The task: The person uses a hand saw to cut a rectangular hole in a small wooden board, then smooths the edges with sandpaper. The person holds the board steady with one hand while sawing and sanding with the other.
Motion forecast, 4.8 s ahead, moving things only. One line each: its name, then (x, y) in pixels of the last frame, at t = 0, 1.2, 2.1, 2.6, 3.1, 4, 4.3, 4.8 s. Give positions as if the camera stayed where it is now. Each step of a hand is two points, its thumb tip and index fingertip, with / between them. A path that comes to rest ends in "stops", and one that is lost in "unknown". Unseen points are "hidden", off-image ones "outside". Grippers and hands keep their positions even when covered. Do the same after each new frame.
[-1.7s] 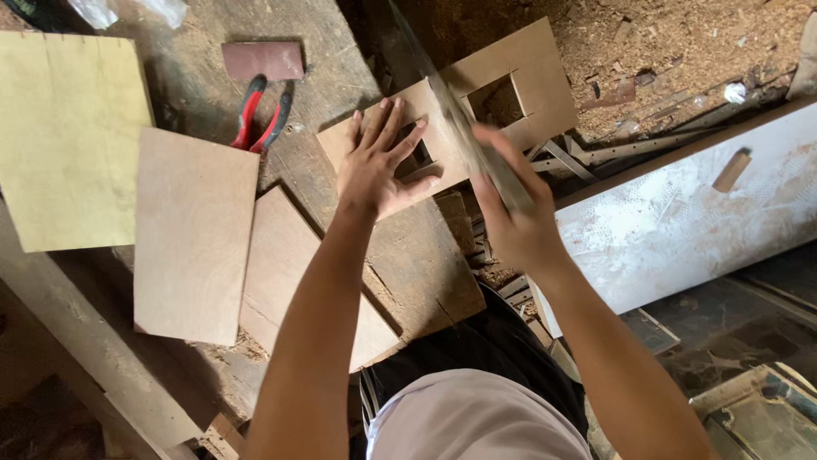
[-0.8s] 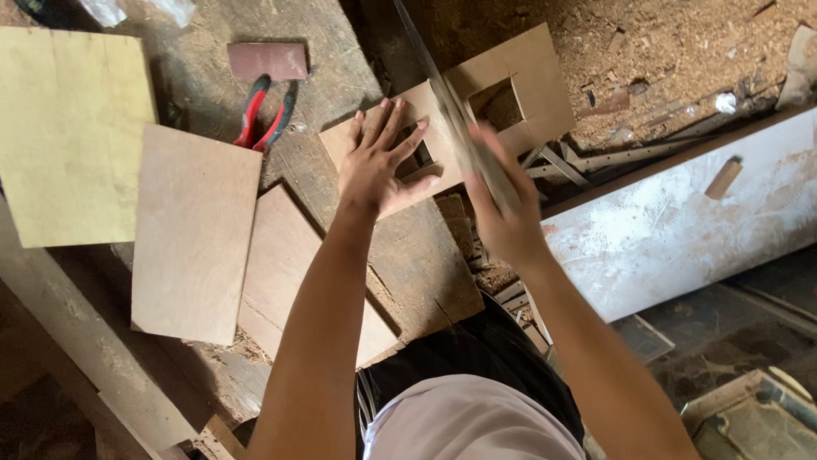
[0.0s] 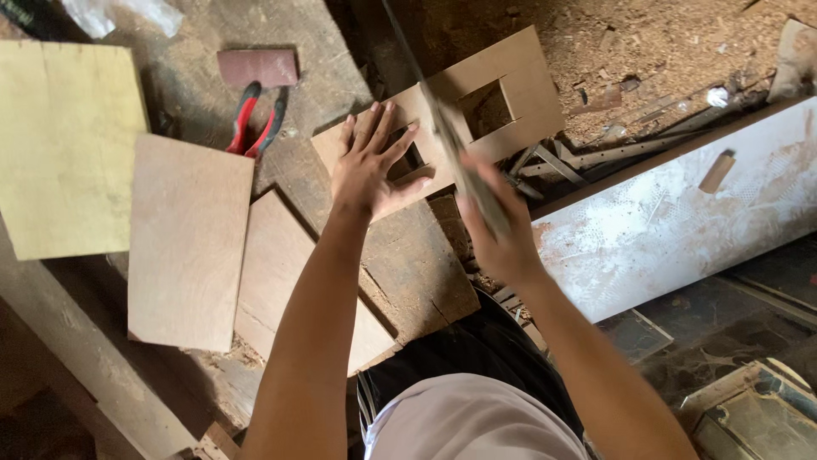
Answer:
hand saw with wooden handle: (442, 124) (465, 166) (437, 133) (499, 218) (465, 173) (504, 229) (428, 106) (495, 220)
right hand: (458, 195)/(451, 165) (495, 244)/(493, 205) (463, 199)/(457, 163) (540, 304)/(540, 261) (498, 249)/(498, 210) (540, 323)/(542, 282) (448, 162)/(441, 130) (527, 306)/(526, 270)

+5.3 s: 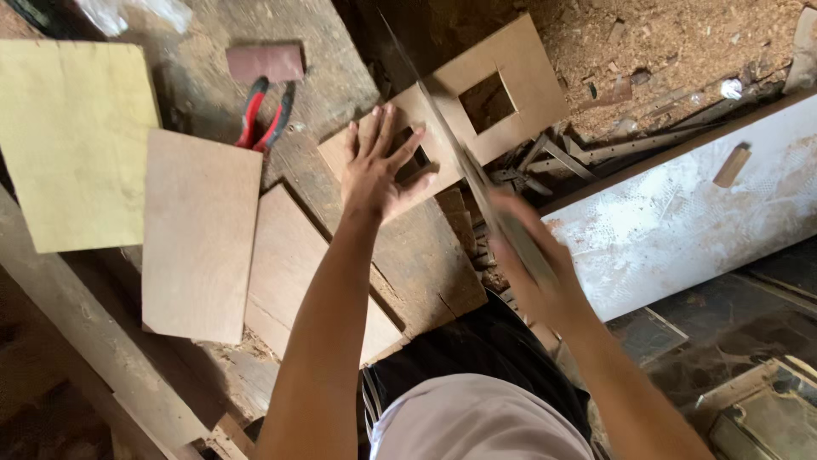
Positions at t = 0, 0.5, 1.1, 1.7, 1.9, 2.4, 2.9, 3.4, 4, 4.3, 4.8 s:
hand saw with wooden handle: (472, 171) (441, 110) (476, 185) (509, 213) (491, 181) (453, 140) (451, 134) (512, 192) (517, 162) (509, 166) (501, 166)
right hand: (497, 243)/(494, 203) (465, 172)/(457, 143) (506, 258)/(501, 224) (543, 301)/(546, 261) (534, 275)/(534, 232) (477, 212)/(469, 173) (481, 195)/(476, 160) (558, 284)/(555, 239) (580, 239)/(575, 183) (581, 264)/(582, 213) (565, 252)/(564, 215)

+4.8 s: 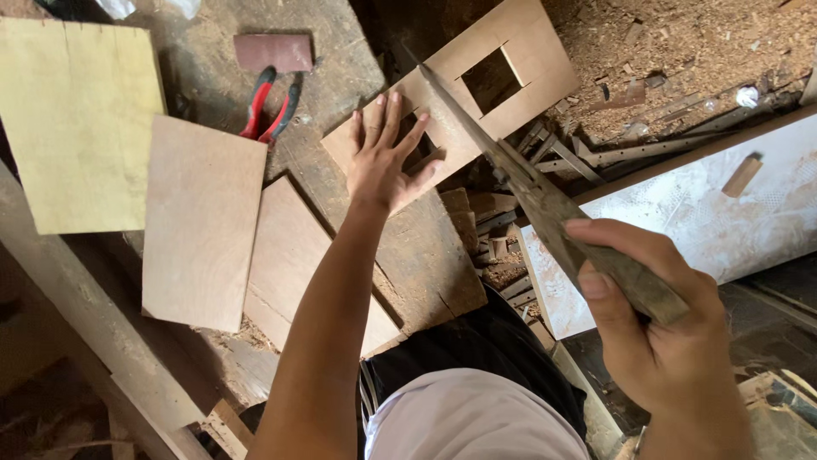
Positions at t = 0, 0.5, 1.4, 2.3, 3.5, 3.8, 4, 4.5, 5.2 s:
hand saw with wooden handle: (518, 172) (514, 167) (466, 134) (493, 168) (477, 223) (471, 234) (474, 229) (478, 216) (472, 206)
wooden board with two square holes: (452, 107) (453, 104) (454, 111) (472, 124) (471, 170) (464, 173) (467, 173) (463, 177) (468, 181)
left hand: (444, 158)/(429, 111) (446, 156)/(430, 110) (445, 163)/(431, 116) (452, 175)/(449, 123) (440, 213)/(420, 164) (435, 216)/(417, 201) (439, 213)/(422, 184) (444, 232)/(444, 181) (448, 230)/(450, 183)
right hand: (581, 267)/(583, 227) (572, 271)/(573, 231) (504, 211)/(499, 186) (524, 256)/(526, 232) (489, 307)/(491, 282) (481, 314)/(487, 288) (484, 309)/(486, 284) (501, 290)/(500, 265) (488, 288)/(489, 255)

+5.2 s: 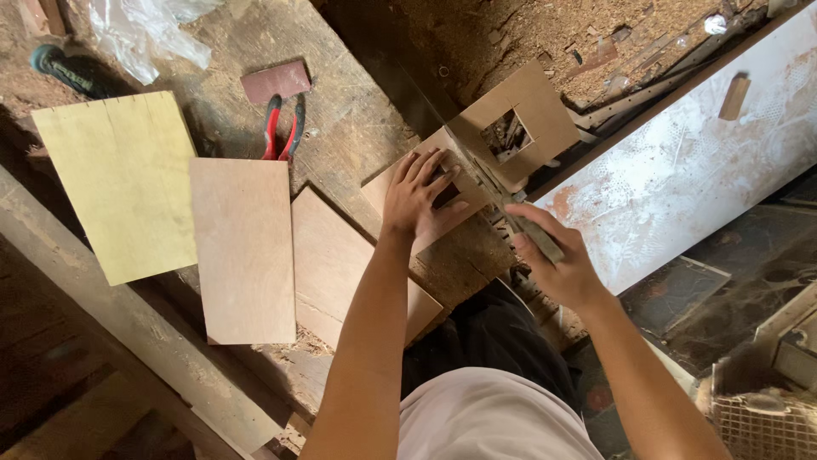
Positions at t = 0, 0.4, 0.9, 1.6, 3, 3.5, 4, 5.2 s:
hand saw with wooden handle: (480, 172) (463, 147) (506, 186) (501, 197) (446, 120) (476, 158) (514, 194) (530, 179)
wooden board with two square holes: (472, 160) (468, 153) (465, 146) (466, 147) (467, 141) (461, 142) (462, 143) (456, 134)
left hand: (465, 208)/(457, 167) (463, 204)/(453, 162) (465, 194)/(452, 155) (463, 193)/(452, 156) (456, 194)/(450, 155) (456, 195)/(442, 157) (460, 194)/(445, 160) (456, 184)/(436, 147)
right hand: (512, 240)/(506, 211) (501, 218)/(495, 192) (558, 260)/(551, 229) (540, 261)/(530, 236) (456, 155)/(447, 144) (503, 211)/(495, 187) (559, 263)/(543, 234) (581, 240)/(562, 210)

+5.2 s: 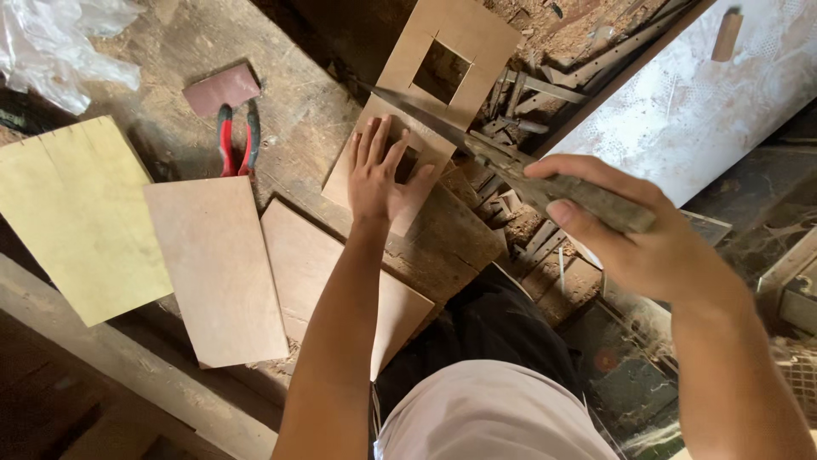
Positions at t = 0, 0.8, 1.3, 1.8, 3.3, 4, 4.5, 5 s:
hand saw with wooden handle: (492, 156) (399, 116) (397, 114) (461, 168) (501, 197) (503, 204) (442, 140) (442, 143)
wooden board with two square holes: (423, 111) (418, 108) (424, 107) (431, 128) (439, 131) (438, 128) stops
left hand: (430, 166)/(405, 128) (427, 164)/(403, 132) (427, 159)/(409, 124) (435, 185)/(417, 146) stops
right hand: (553, 217)/(531, 185) (416, 153)/(404, 130) (415, 150)/(401, 125) (510, 234)/(495, 201) (552, 263)/(545, 234) (548, 273)/(537, 244) (481, 190)/(467, 164) (480, 191)/(469, 169)

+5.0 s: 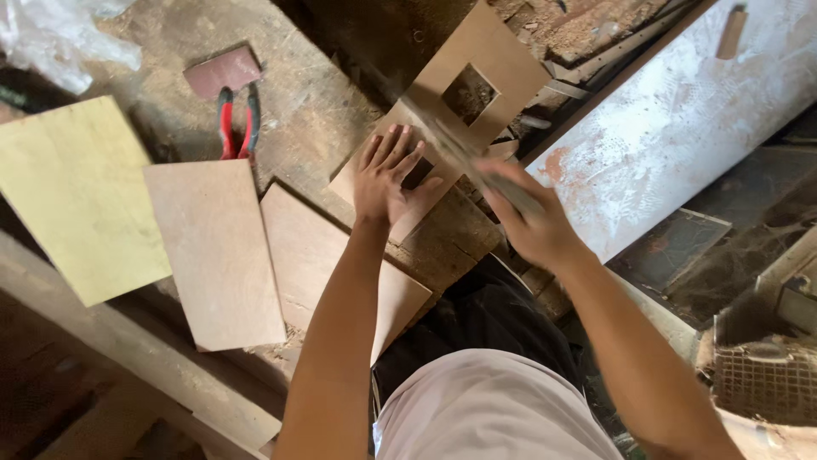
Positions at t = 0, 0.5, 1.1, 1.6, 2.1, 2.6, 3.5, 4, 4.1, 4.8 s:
hand saw with wooden handle: (449, 146) (511, 200) (493, 196) (437, 122) (483, 179) (459, 129) (407, 100) (462, 160) (466, 157) (408, 100)
wooden board with two square holes: (440, 125) (444, 131) (446, 133) (448, 130) (446, 130) (464, 149) (434, 110) (434, 115) (430, 115) (429, 109)
left hand: (441, 182)/(422, 142) (443, 186)/(425, 149) (443, 181)/(427, 149) (444, 181)/(427, 146) (441, 183)/(427, 148) (447, 184)/(440, 155) (425, 156)/(405, 124) stops
right hand: (485, 195)/(476, 172) (566, 273)/(562, 241) (536, 259)/(532, 225) (466, 166)/(460, 141) (523, 243)/(519, 215) (483, 180)/(478, 156) (433, 148)/(428, 99) (506, 229)/(498, 184) (507, 225)/(500, 185) (451, 152)/(444, 121)

